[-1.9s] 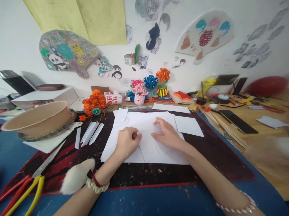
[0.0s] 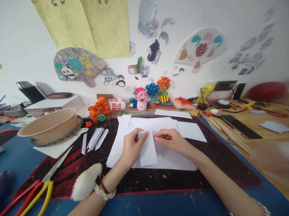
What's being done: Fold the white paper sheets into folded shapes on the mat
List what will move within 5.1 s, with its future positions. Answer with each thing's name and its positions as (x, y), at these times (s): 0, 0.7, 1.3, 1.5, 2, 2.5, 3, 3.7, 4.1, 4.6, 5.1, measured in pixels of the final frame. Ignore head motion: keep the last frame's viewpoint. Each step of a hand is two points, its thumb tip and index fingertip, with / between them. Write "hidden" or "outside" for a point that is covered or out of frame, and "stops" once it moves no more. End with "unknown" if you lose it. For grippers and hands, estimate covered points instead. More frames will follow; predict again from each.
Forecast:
small folded white paper: (148, 148) (150, 149) (151, 149) (151, 149) (152, 148) (152, 147) (152, 147) (155, 148) (156, 148) (156, 147) (153, 145)
left hand: (148, 133)/(147, 137) (153, 136)/(149, 144) (154, 137)/(150, 145) (153, 137)/(150, 146) (152, 136)/(149, 145) (150, 134)/(148, 143) (151, 134)/(147, 144) (152, 135)/(152, 143) (153, 135)/(152, 143) (153, 135)/(153, 142) (148, 134)/(147, 142)
right hand: (155, 139)/(154, 141) (155, 140)/(155, 142) (156, 140)/(156, 143) (157, 140)/(156, 144) (156, 138)/(157, 141) (156, 136)/(156, 138) (155, 137)/(154, 141) (157, 138)/(156, 140) (158, 138)/(157, 140) (158, 138)/(157, 141) (161, 135)/(160, 136)

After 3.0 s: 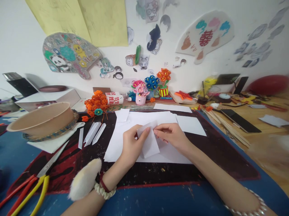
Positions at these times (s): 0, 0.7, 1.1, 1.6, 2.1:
left hand: (150, 129)/(145, 139) (151, 130)/(150, 138) (152, 129)/(151, 137) (151, 130)/(151, 136) (147, 128)/(146, 137)
right hand: (154, 132)/(153, 135) (155, 132)/(155, 134) (157, 132)/(156, 134) (157, 132)/(156, 135) (159, 129)/(159, 131)

